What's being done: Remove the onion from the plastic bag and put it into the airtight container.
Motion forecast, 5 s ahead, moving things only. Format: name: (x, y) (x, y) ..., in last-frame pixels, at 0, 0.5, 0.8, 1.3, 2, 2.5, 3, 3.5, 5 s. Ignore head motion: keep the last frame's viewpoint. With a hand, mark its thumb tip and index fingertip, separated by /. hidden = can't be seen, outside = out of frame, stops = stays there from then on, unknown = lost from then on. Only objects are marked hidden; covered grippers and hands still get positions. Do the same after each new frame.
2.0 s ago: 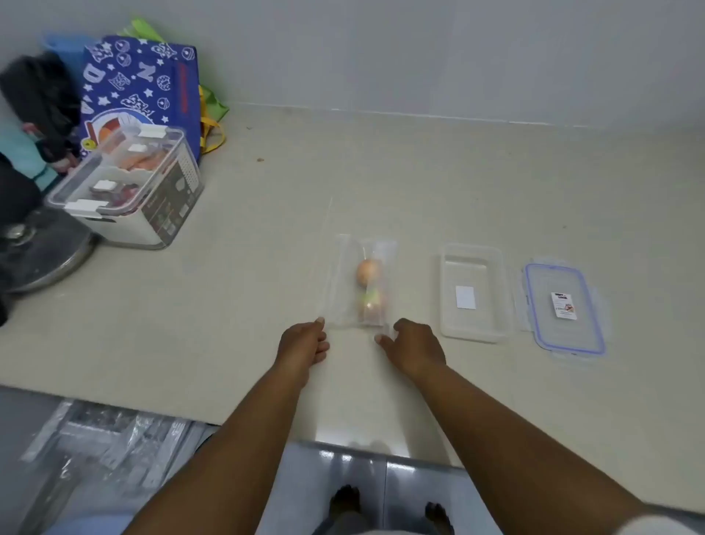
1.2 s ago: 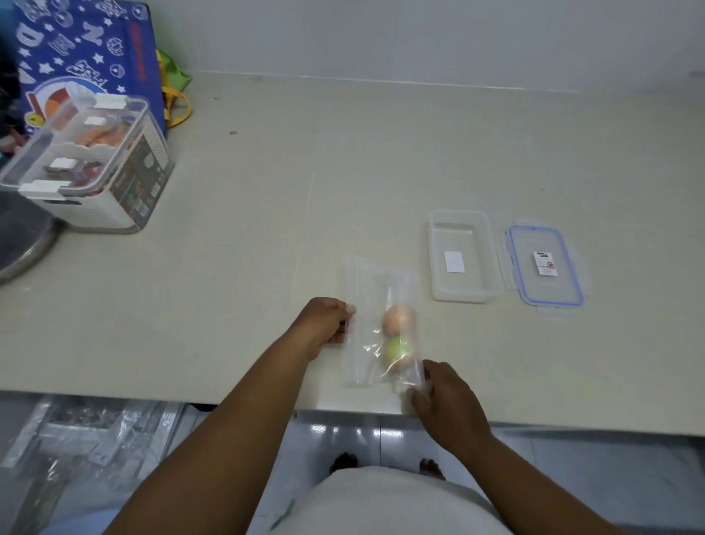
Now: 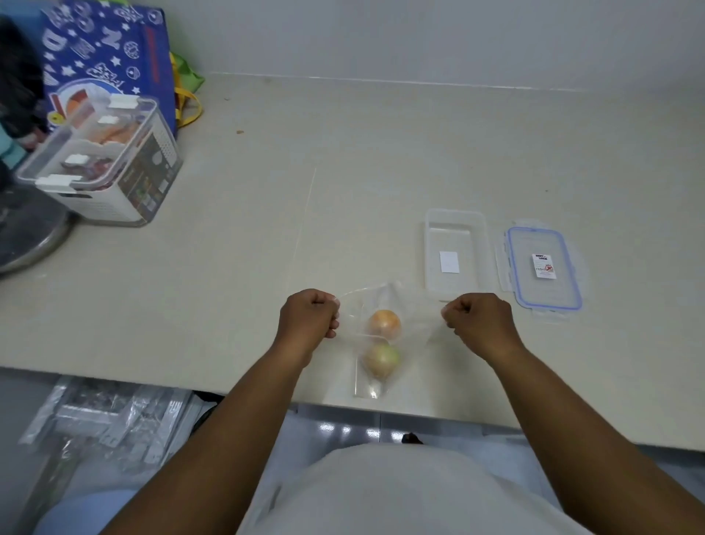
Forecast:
clear plastic bag: (383, 334) (377, 345) (382, 346) (385, 346) (390, 334) (389, 333) (382, 352) (386, 354) (365, 343)
golden-brown onion: (383, 324) (375, 328) (376, 328) (383, 329) (458, 255) (453, 269) stops
greenish onion: (381, 359) (382, 359) (386, 358) (390, 366) (387, 360) (387, 359) (382, 367) (391, 336) (444, 239)
left hand: (330, 305)/(337, 308) (352, 310)/(354, 312) (350, 313)/(353, 315) (361, 312)/(362, 316) (359, 313)/(360, 315) (359, 313)/(360, 315) (354, 312)/(357, 314) (357, 315)/(359, 318) (358, 308)/(348, 312)
right hand: (447, 312)/(446, 319) (391, 312)/(383, 313) (386, 326)/(390, 323) (389, 335)/(386, 330) (455, 264)/(454, 237) (449, 273)/(450, 250) (386, 347)/(374, 339) (397, 350)/(382, 325) (375, 343)/(365, 306)

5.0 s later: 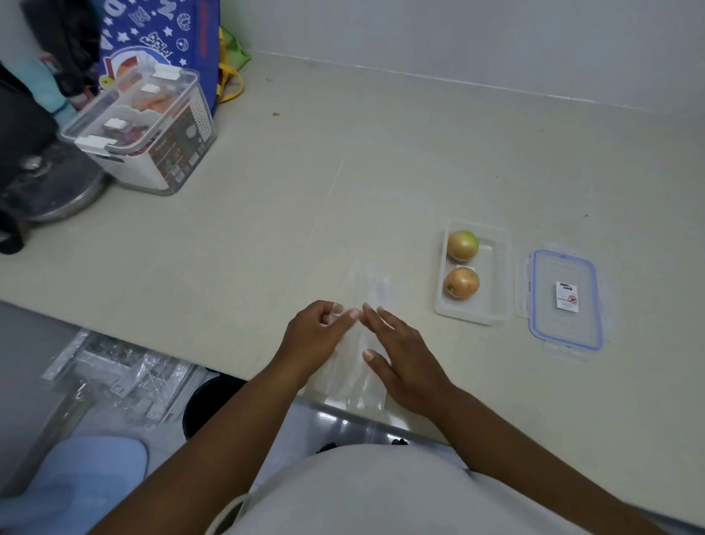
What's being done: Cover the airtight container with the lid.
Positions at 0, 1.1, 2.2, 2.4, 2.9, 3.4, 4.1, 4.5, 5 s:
clear plastic bag: (357, 347) (339, 273) (330, 263) stops
clear lid with blue rim: (566, 299) (566, 299) (566, 299) (568, 299) (573, 303) (526, 280) (468, 268) (472, 271) (475, 271)
left hand: (354, 311)/(345, 313) (313, 310)/(306, 276) (532, 335)/(535, 313) (570, 315)/(552, 292) (564, 307)/(529, 281) (509, 270)/(478, 258) (452, 260)/(426, 251) (454, 265)/(431, 258) (459, 269)/(444, 253)
right hand: (366, 349)/(363, 310) (339, 320)/(354, 285) (568, 360)/(584, 345) (611, 323)/(632, 322) (596, 316)/(616, 334) (561, 283)/(580, 293) (497, 270)/(519, 274) (500, 272)/(519, 276) (492, 275)/(521, 275)

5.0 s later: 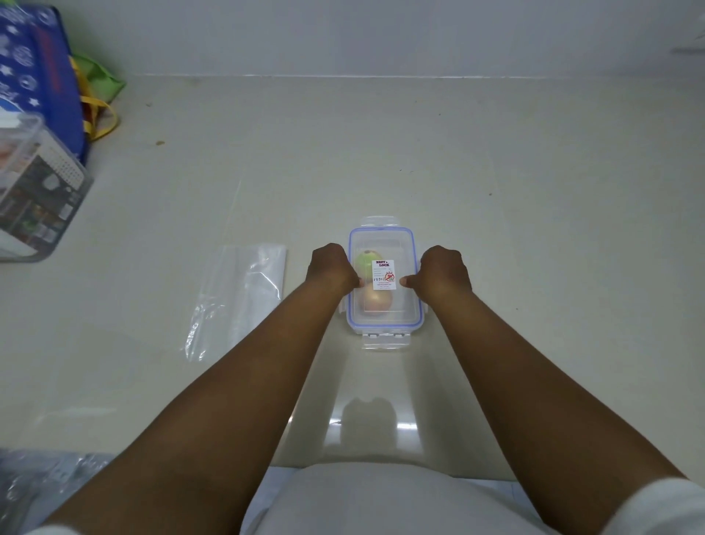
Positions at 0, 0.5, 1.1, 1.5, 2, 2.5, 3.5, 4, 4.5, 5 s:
golden-brown onion: (377, 298) (377, 298) (377, 298) (377, 298) (375, 300) (377, 337) (383, 341) stops
greenish onion: (369, 265) (369, 265) (369, 265) (369, 265) (366, 266) (338, 320) (345, 339) stops
clear plastic container: (384, 286) (385, 285) (385, 285) (386, 287) (385, 287) (368, 325) (367, 334) (370, 333) (367, 333) (382, 333)
clear lid with blue rim: (384, 278) (385, 278) (385, 279) (386, 279) (385, 279) (370, 315) (368, 324) (370, 324) (369, 323) (389, 325)
left hand: (366, 282)/(344, 270) (359, 281)/(349, 275) (360, 278)/(353, 273) (360, 280)/(348, 279) (361, 279)/(348, 285) (314, 300)/(296, 296) (313, 331)/(301, 328) (314, 330)/(303, 328) (306, 331)/(303, 338) outside
right hand: (399, 281)/(424, 277) (398, 281)/(417, 271) (401, 276)/(415, 273) (402, 277)/(421, 280) (405, 273)/(416, 286) (378, 286)/(372, 284) (412, 331)/(429, 341) (414, 325)/(426, 337) (426, 339)/(431, 346) outside

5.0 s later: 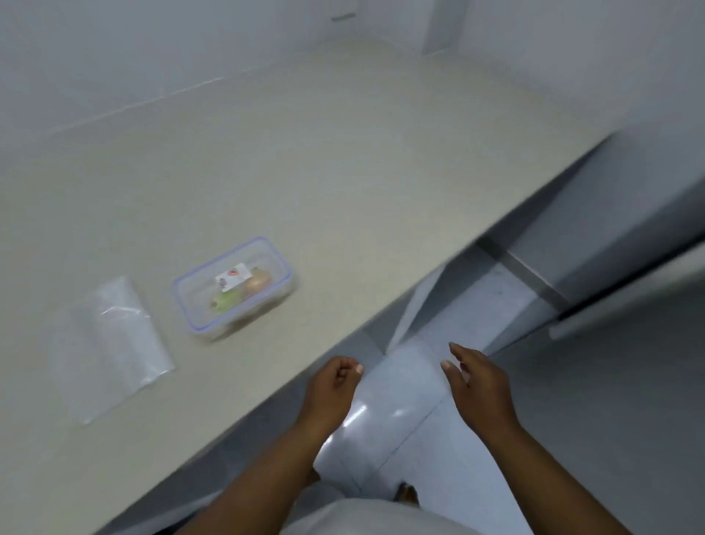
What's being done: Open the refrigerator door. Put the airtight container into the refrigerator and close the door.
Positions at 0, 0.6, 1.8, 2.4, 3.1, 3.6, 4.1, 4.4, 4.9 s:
clear plastic container: (236, 292) (236, 292) (236, 292) (236, 292) (236, 292) (236, 292) (236, 292) (236, 292) (250, 292)
clear lid with blue rim: (232, 282) (232, 282) (232, 282) (232, 282) (232, 282) (232, 282) (232, 282) (232, 282) (248, 284)
gray lower refrigerator door: (617, 430) outside outside outside hidden hidden outside stops
left hand: (359, 370)/(361, 374) outside/(684, 256) (681, 485)/(677, 447) outside unknown
right hand: (445, 364)/(451, 346) outside outside unknown

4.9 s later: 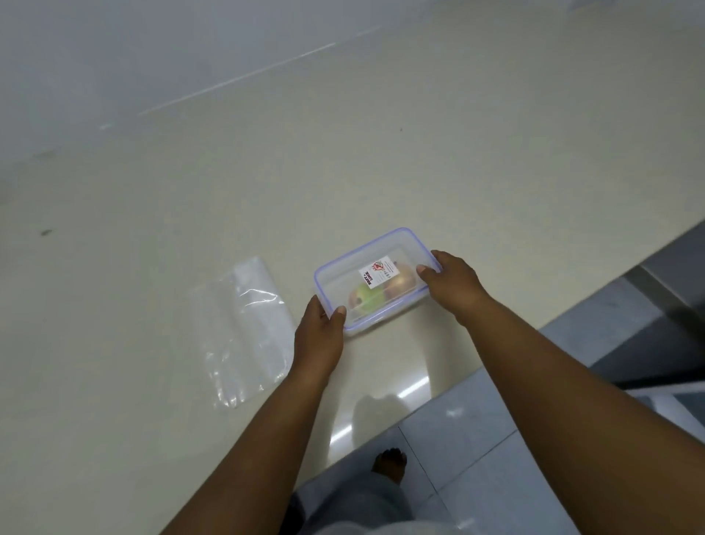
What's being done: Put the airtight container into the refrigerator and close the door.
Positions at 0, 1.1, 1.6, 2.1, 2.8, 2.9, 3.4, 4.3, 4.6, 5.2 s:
golden-brown onion: (399, 280) outside outside outside outside outside outside hidden hidden hidden
greenish onion: (367, 298) outside outside outside outside outside outside hidden hidden hidden
clear plastic container: (378, 286) outside outside outside outside stops
clear lid with blue rim: (377, 277) outside outside outside outside stops
left hand: (339, 309)/(334, 300) outside outside outside outside outside outside unknown
right hand: (421, 265)/(424, 260) outside outside outside outside outside outside unknown

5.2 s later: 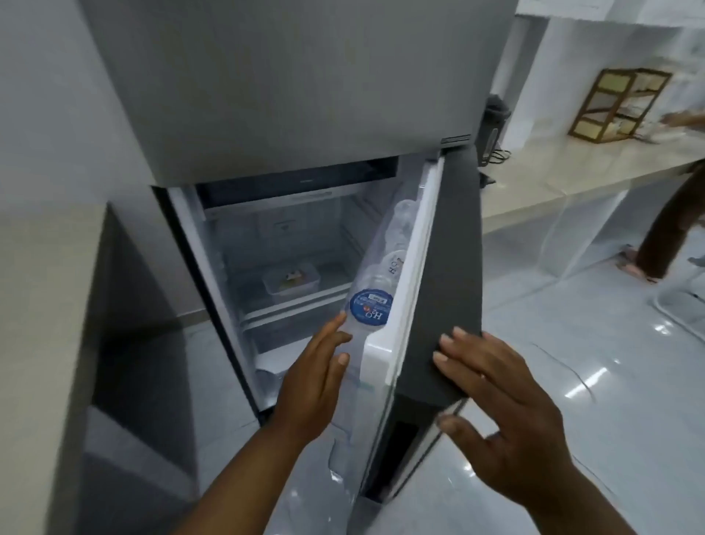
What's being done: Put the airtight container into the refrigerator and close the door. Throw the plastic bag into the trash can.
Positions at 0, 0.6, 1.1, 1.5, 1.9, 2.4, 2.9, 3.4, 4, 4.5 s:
gray lower refrigerator door: (413, 325) (355, 280) (341, 260) (332, 248) (292, 261) (292, 261) hidden hidden hidden hidden
left hand: (339, 350)/(347, 333) (246, 351)/(214, 324) (226, 295)/(175, 271) (225, 271)/(188, 246) (224, 358)/(193, 351) outside unknown
right hand: (435, 400)/(435, 347) (250, 295)/(250, 246) (244, 281)/(235, 231) (252, 265)/(242, 220) (224, 331)/(207, 294) outside outside outside outside outside

